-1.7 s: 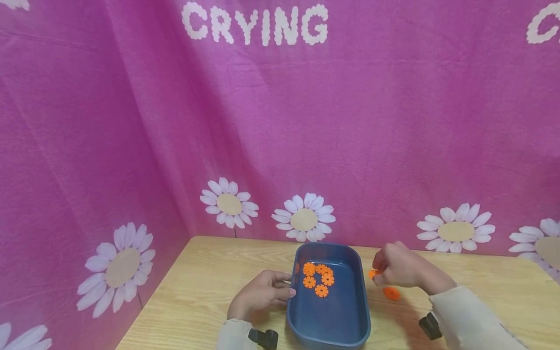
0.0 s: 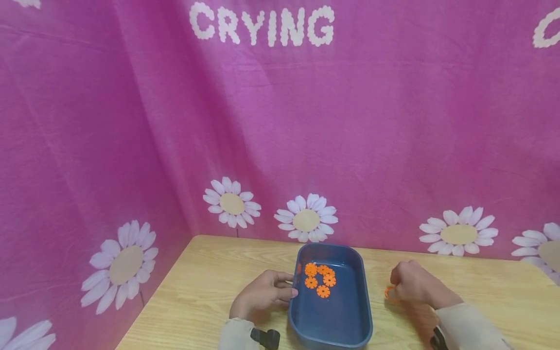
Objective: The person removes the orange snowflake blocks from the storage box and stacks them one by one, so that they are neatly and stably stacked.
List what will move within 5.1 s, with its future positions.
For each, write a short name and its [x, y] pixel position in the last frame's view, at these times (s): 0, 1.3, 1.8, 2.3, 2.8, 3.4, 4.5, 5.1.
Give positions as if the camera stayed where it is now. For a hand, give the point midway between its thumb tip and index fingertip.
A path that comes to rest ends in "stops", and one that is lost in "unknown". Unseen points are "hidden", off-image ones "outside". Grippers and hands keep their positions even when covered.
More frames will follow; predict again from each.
right hand: [394, 288] [370, 263] [355, 257] [343, 256] [335, 260] [327, 262] [326, 269] [324, 272]

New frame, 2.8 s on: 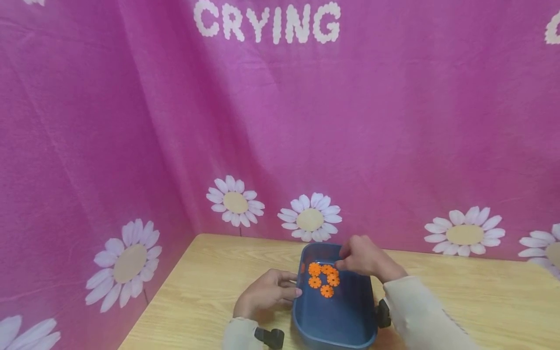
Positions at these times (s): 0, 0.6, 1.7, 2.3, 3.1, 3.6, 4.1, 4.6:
right hand: [339, 260] [331, 262] [329, 269] [328, 272] [332, 271] [333, 268] [333, 268] [344, 269]

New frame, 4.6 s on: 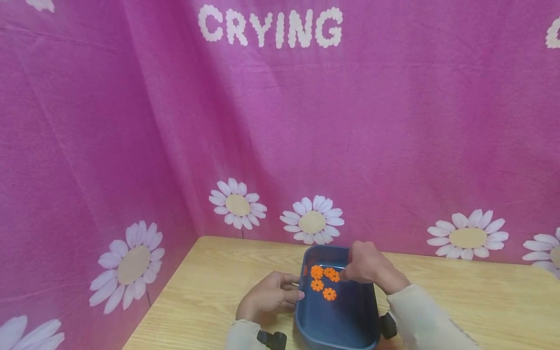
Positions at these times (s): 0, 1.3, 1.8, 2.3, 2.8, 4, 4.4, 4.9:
right hand: [346, 272] [381, 273] [394, 280] [394, 284] unknown

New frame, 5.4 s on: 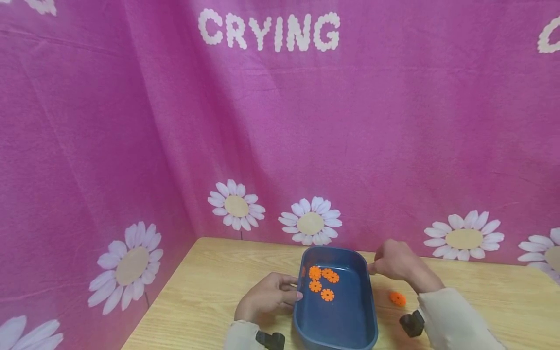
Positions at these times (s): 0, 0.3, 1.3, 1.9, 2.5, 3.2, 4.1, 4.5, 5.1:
right hand: [371, 264] [363, 263] [340, 270] [332, 276] [327, 282] [325, 285] [325, 286] [326, 283] [328, 276]

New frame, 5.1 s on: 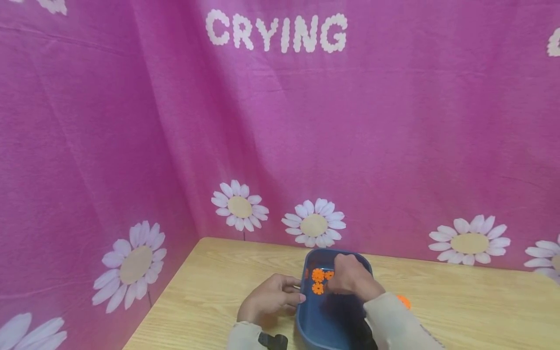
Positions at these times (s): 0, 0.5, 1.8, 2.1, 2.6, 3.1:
right hand: [331, 278] [337, 274] [367, 271] [374, 274] [388, 279] [395, 284]

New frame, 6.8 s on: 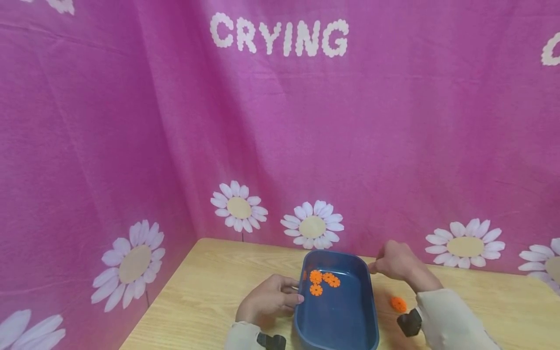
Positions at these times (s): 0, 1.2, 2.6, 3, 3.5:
right hand: [372, 265] [344, 265] [325, 277] [322, 280] [320, 283]

